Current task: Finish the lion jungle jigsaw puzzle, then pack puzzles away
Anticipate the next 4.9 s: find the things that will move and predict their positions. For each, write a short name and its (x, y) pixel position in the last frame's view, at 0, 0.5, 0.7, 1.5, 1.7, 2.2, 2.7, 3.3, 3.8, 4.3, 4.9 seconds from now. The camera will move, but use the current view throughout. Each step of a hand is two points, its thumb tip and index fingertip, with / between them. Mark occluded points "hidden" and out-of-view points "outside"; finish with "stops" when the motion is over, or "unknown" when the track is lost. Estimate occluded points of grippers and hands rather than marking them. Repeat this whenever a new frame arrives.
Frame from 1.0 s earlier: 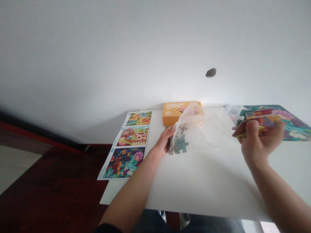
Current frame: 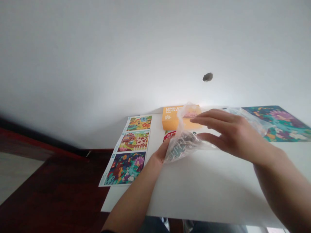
clear plastic bag of puzzle pieces: (186, 137) (148, 122) (149, 123) (155, 121) stops
bunch of red barn puzzle pieces: (170, 135) (174, 137) (171, 137) (188, 156) (189, 155) (192, 158) (189, 160) (186, 160) (186, 158) (184, 162) (189, 162)
left hand: (180, 136)/(185, 135) (156, 130)/(159, 123) (155, 129)/(160, 123) (157, 129)/(164, 124) (157, 129)/(165, 123) (158, 130)/(165, 124) (157, 129)/(164, 123) stops
right hand: (200, 139)/(191, 130) (180, 135)/(176, 133) (171, 150)/(167, 140) (190, 159)/(185, 147) (192, 155)/(186, 142) (191, 149)/(190, 147) (190, 156)/(188, 155) (183, 167)/(182, 157) (185, 161)/(182, 157) (185, 174)/(179, 158) (184, 169)/(179, 166)

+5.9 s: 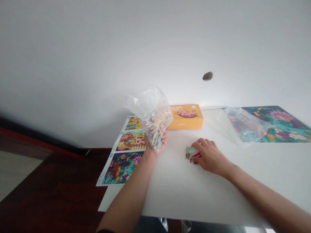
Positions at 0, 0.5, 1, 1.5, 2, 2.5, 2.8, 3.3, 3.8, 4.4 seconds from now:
clear plastic bag of puzzle pieces: (154, 120) (163, 120) (170, 124) (176, 128) (182, 135) (163, 124) (158, 123) (178, 129) (178, 129) (179, 118)
bunch of red barn puzzle pieces: (192, 154) (193, 157) (197, 161) (200, 148) (206, 124) hidden hidden hidden hidden hidden
red, orange and mint puzzle piece: hidden hidden (205, 173) (204, 163) (204, 163) (204, 163) (197, 165) (228, 106) hidden hidden
right hand: (194, 158)/(192, 148) (195, 160)/(193, 153) (196, 166)/(200, 158) (200, 150)/(202, 146) (206, 129)/(203, 121) (207, 143)/(212, 140) (204, 172)/(196, 160) (215, 111)/(219, 113) (209, 117)/(204, 106) (187, 126)/(190, 130)

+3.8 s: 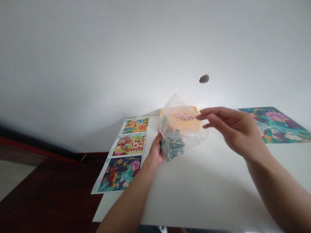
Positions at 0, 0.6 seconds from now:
clear plastic bag of puzzle pieces: (177, 131) (177, 121)
right hand: (207, 120)/(201, 109) (186, 129)/(189, 133)

